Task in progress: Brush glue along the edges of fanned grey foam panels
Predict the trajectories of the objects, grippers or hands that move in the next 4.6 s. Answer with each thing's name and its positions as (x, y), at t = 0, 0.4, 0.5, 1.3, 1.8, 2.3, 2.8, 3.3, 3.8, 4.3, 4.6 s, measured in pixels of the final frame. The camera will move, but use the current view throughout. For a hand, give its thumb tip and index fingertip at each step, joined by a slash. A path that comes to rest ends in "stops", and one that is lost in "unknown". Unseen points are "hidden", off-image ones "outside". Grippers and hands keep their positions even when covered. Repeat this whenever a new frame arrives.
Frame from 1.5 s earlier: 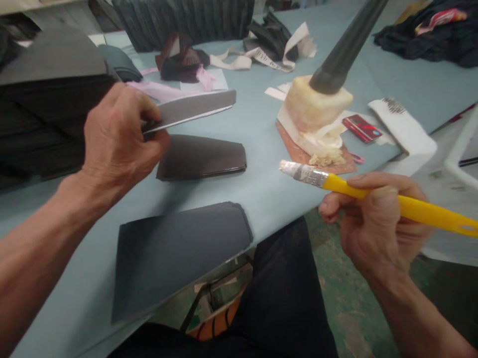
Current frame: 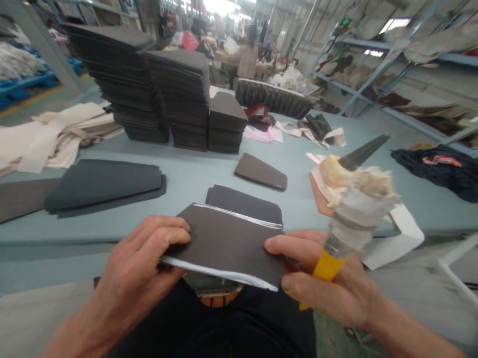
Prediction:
yellow-handled glue brush: hidden hidden (382, 290) (320, 226) (304, 197) (295, 198) (302, 201) (305, 204) stops
grey foam panel with glued edges: (228, 244) (252, 259) (240, 256) (243, 229) (246, 192) (242, 196) (247, 202) (251, 203) stops
left hand: (183, 247)/(188, 248) (168, 238)/(162, 223) (168, 238)/(168, 227) (204, 221)/(185, 242) (215, 184)/(206, 188) (213, 188)/(206, 184) (217, 194)/(219, 192) (222, 195)/(222, 195) (220, 198)/(220, 197) stops

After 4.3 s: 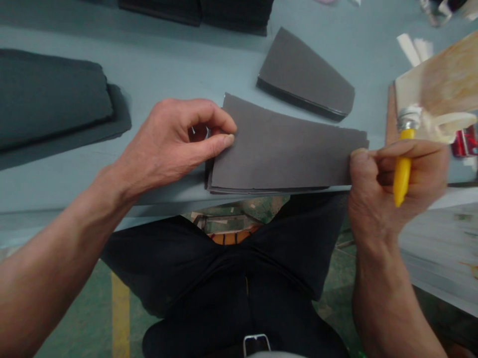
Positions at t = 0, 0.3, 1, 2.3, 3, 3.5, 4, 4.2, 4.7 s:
yellow-handled glue brush: (405, 155) (403, 156) (402, 158) (393, 158) (390, 157) (391, 156) (392, 155) (405, 153) (439, 144)
left hand: (231, 140)/(235, 140) (231, 138)/(233, 140) (231, 140)/(229, 138) (232, 148)/(232, 144) (231, 153)/(230, 142) (232, 153)/(231, 140) (235, 151)/(230, 139) stops
right hand: (353, 158)/(373, 160) (352, 156)/(372, 158) (355, 155)/(370, 161) (350, 160)/(364, 168) (349, 159)/(363, 169) (349, 155)/(361, 165) (350, 152)/(364, 160) (360, 143)/(376, 156) (389, 132)/(396, 153)

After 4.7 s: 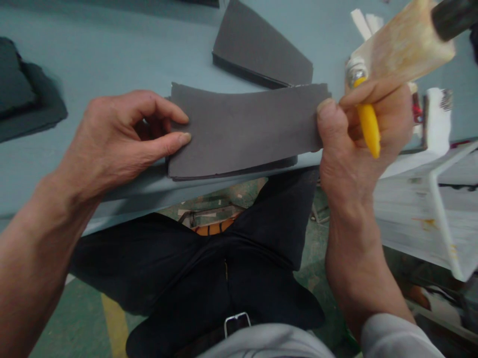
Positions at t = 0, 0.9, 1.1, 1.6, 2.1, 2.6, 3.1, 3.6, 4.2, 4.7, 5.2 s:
yellow-handled glue brush: (364, 104) (330, 127) (328, 127) (329, 127) (327, 129) (324, 131) (319, 132) stops
grey foam panel with glued edges: (246, 129) (237, 139) stops
right hand: (323, 97)/(335, 119) (294, 130)/(304, 134) (292, 133)/(302, 136) (294, 131)/(304, 136) (292, 133)/(302, 137) (289, 135)/(302, 139) (288, 135)/(299, 139) (290, 137)/(300, 139) (290, 137)/(297, 140) (288, 134)/(295, 139) (291, 136)/(299, 140)

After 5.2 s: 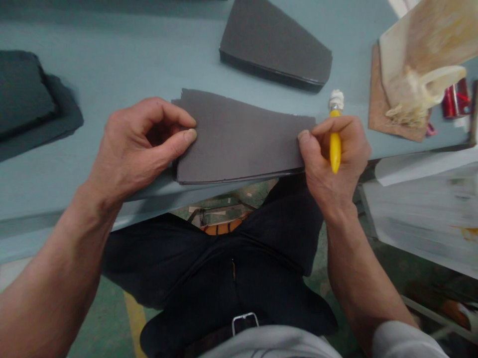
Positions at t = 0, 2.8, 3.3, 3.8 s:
yellow-handled glue brush: (335, 130) (430, 85) (468, 21) hidden
grey foam panel with glued edges: (243, 141) (286, 132) (291, 130) (245, 132)
right hand: (304, 135)/(313, 140) (365, 81)/(374, 98) (358, 42)/(388, 57) unknown

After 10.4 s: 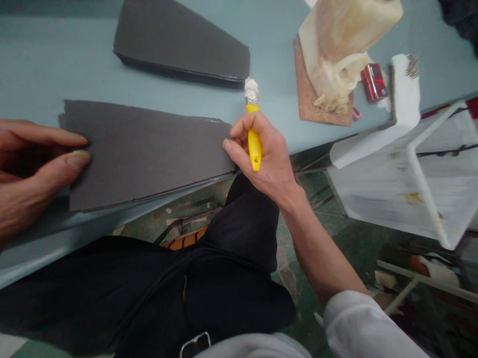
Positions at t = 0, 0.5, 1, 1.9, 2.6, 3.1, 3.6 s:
grey foam panel with glued edges: (149, 152) (150, 153) (158, 153) stops

